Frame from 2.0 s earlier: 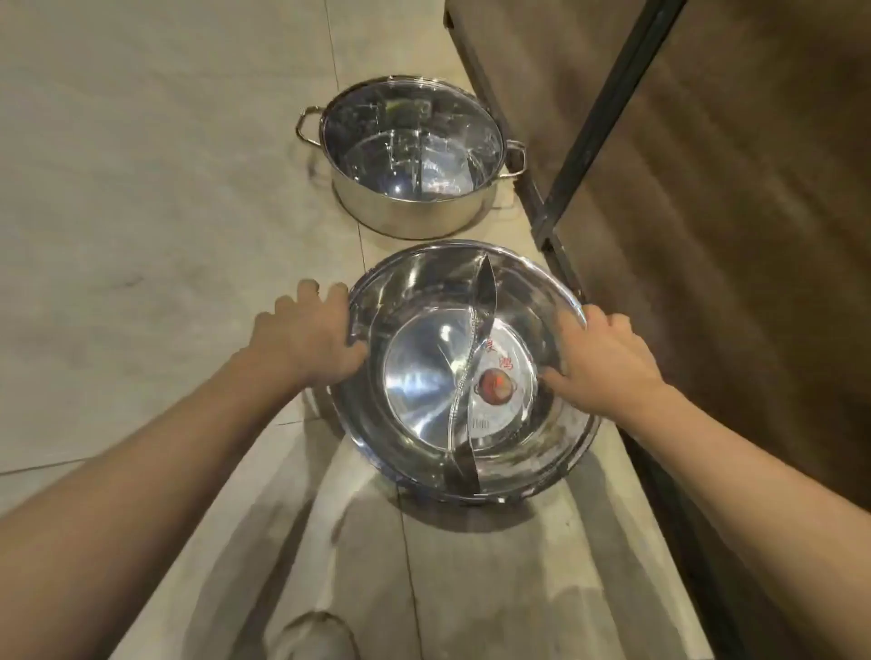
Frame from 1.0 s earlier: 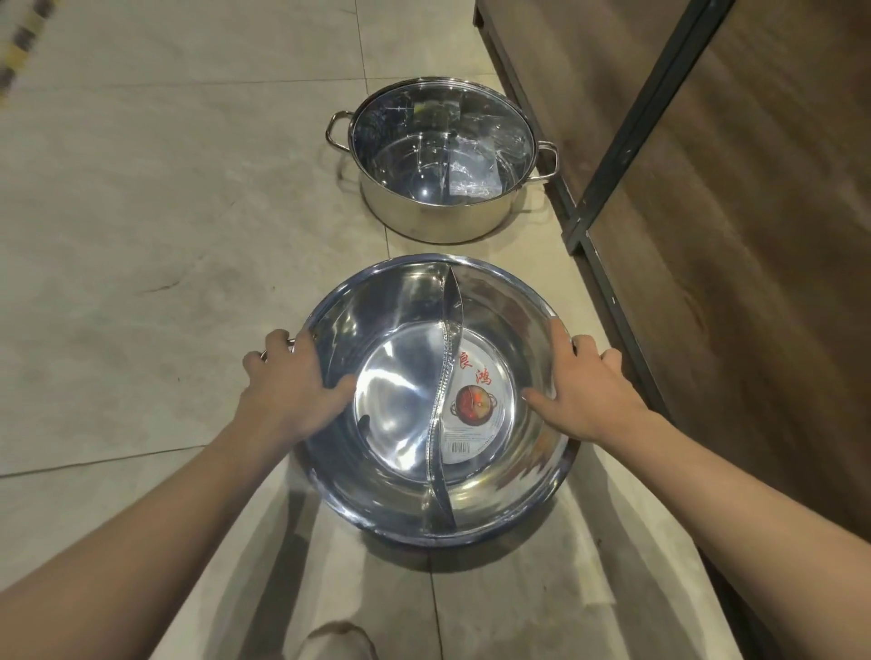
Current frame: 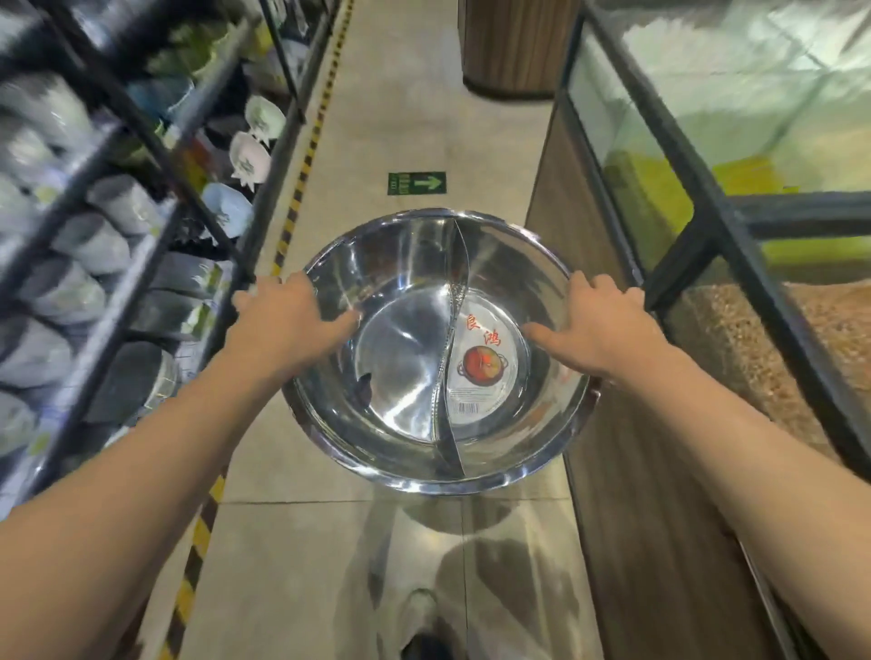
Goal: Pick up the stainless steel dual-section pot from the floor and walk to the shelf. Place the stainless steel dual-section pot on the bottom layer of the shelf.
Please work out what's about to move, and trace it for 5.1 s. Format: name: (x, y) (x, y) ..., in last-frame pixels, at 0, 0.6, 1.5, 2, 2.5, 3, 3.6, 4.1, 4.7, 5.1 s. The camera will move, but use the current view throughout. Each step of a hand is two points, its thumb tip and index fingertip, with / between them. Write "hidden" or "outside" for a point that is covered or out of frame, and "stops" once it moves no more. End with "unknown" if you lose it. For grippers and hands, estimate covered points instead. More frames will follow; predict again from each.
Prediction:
stainless steel dual-section pot: (442, 351) outside hidden hidden hidden hidden outside outside outside outside
left hand: (357, 308)/(299, 294) outside unknown
right hand: (518, 319)/(575, 286) outside unknown

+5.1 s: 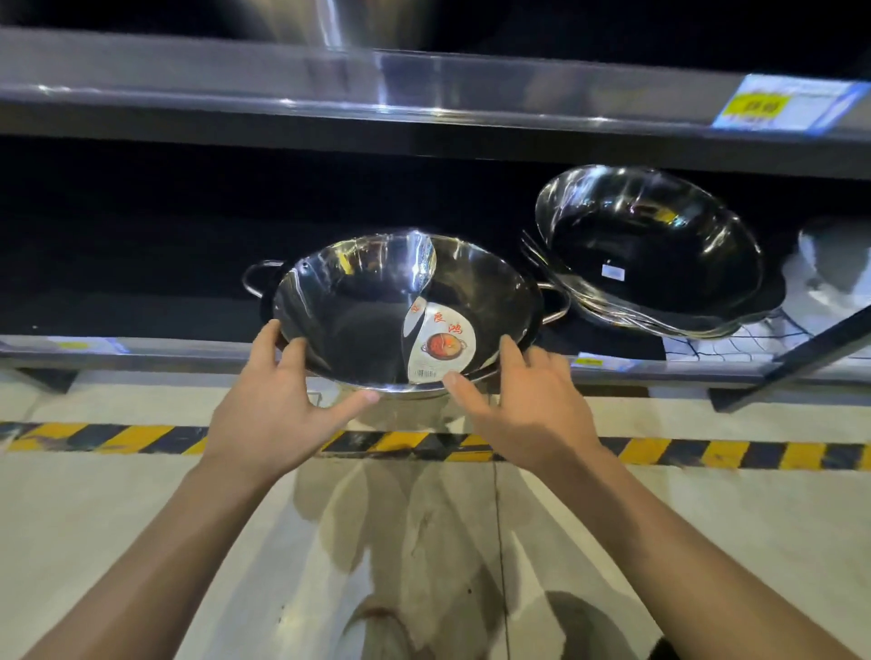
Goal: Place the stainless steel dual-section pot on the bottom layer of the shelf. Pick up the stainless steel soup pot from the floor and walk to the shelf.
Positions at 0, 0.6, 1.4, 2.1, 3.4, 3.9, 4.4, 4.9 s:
stainless steel dual-section pot: (406, 312) (376, 257) (368, 66) (368, 66) hidden hidden hidden hidden
left hand: (375, 392)/(321, 354) (379, 338)/(314, 321) (375, 179)/(305, 146) unknown
right hand: (453, 374)/(505, 338) (423, 327)/(472, 288) (543, 212)/(557, 171) unknown

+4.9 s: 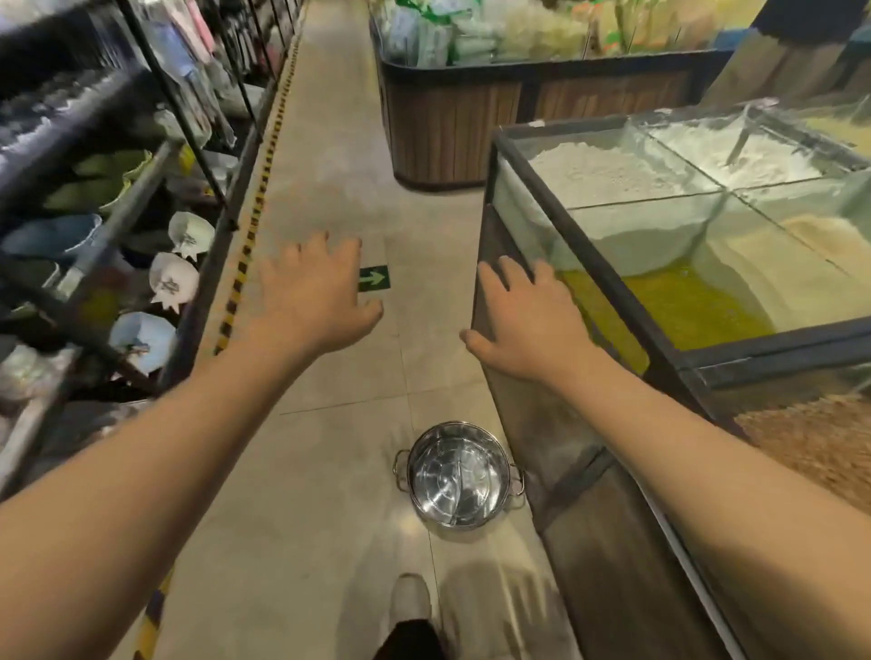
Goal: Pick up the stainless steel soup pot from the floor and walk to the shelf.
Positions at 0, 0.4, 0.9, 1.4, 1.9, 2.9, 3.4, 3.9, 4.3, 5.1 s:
stainless steel soup pot with glass lid: (459, 476) (459, 476) (454, 478) (452, 483) (453, 482) (423, 451) (418, 329) (208, 317) outside hidden
left hand: (383, 299)/(351, 247) (420, 435)/(406, 406) (428, 475)/(416, 457) (425, 493)/(406, 481) (430, 474)/(413, 456) (387, 440)/(362, 414) (347, 291)/(311, 260) (36, 272)/outside unknown
right hand: (463, 330)/(489, 269) (469, 451)/(482, 419) (477, 480)/(488, 456) (475, 484)/(483, 459) (474, 473)/(485, 453) (449, 433)/(475, 406) (469, 278)/(509, 254) (255, 219)/(328, 201) outside unknown

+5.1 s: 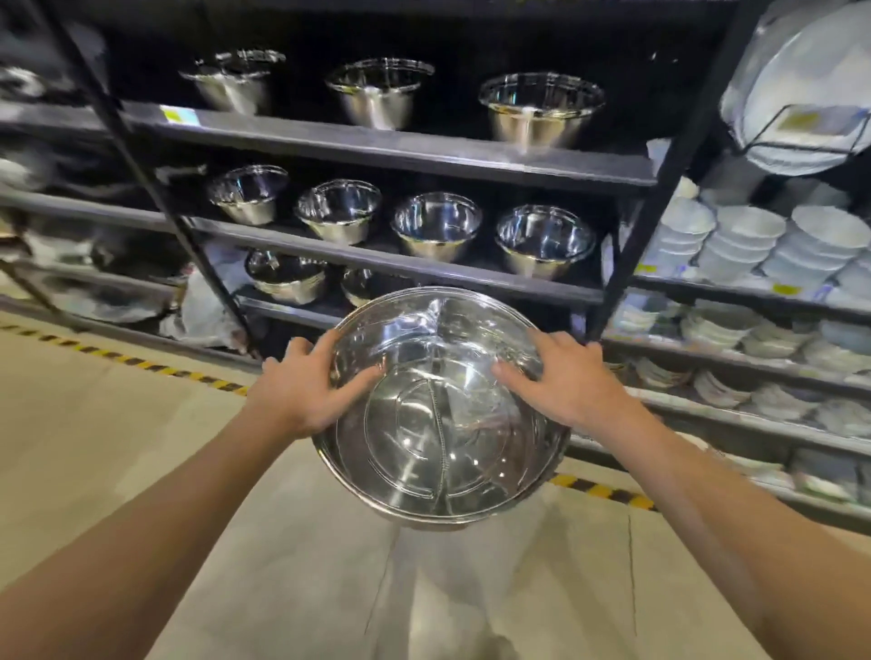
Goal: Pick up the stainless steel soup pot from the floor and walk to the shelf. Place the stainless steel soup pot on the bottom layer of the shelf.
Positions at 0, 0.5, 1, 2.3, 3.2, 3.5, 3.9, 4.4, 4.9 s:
stainless steel soup pot with glass lid: (440, 406) (349, 316) (350, 312) (458, 343) (443, 347) (452, 348) (466, 327) (465, 327) (452, 300)
left hand: (379, 370)/(343, 327) (316, 314)/(285, 296) (342, 312)/(331, 296) (447, 314)/(431, 314) (441, 350)/(425, 316) (453, 352)/(438, 327) (469, 334)/(444, 304) (451, 331)/(444, 318) (436, 305)/(428, 294)
right hand: (490, 363)/(521, 334) (392, 309)/(433, 301) (402, 321)/(443, 324) (488, 322)/(515, 325) (484, 346)/(520, 332) (467, 360)/(515, 335) (482, 340)/(527, 322) (498, 338)/(512, 354) (470, 320)/(488, 310)

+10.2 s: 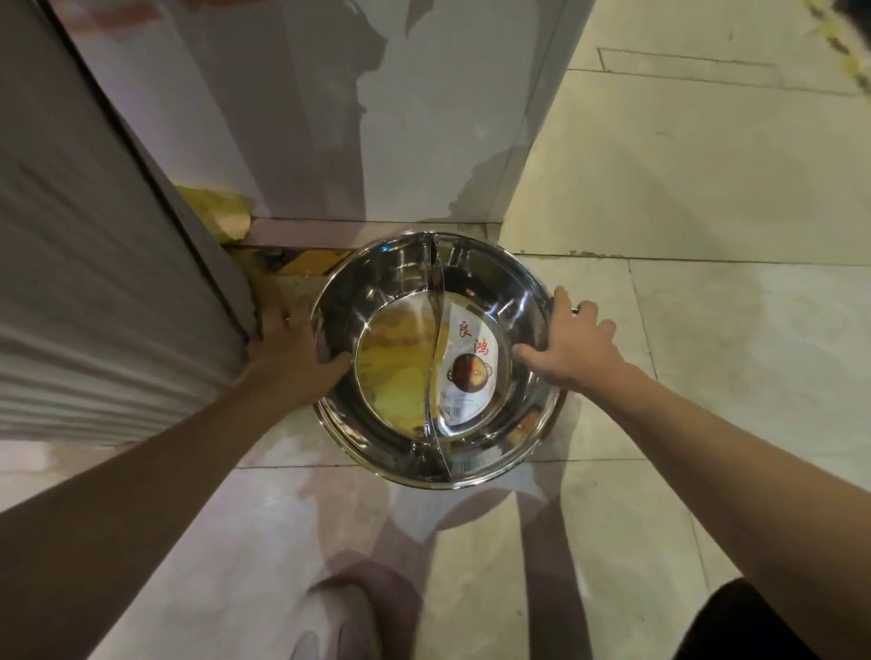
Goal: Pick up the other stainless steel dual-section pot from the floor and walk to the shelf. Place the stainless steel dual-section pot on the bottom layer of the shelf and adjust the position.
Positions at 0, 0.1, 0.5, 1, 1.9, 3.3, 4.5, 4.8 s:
stainless steel dual-section pot: (438, 359) (439, 364) (480, 324) outside hidden hidden outside outside
left hand: (351, 358)/(308, 298) (355, 361)/(313, 306) (395, 282)/(340, 205) unknown
right hand: (512, 351)/(559, 292) (508, 348)/(557, 293) (595, 297)/(663, 243) unknown

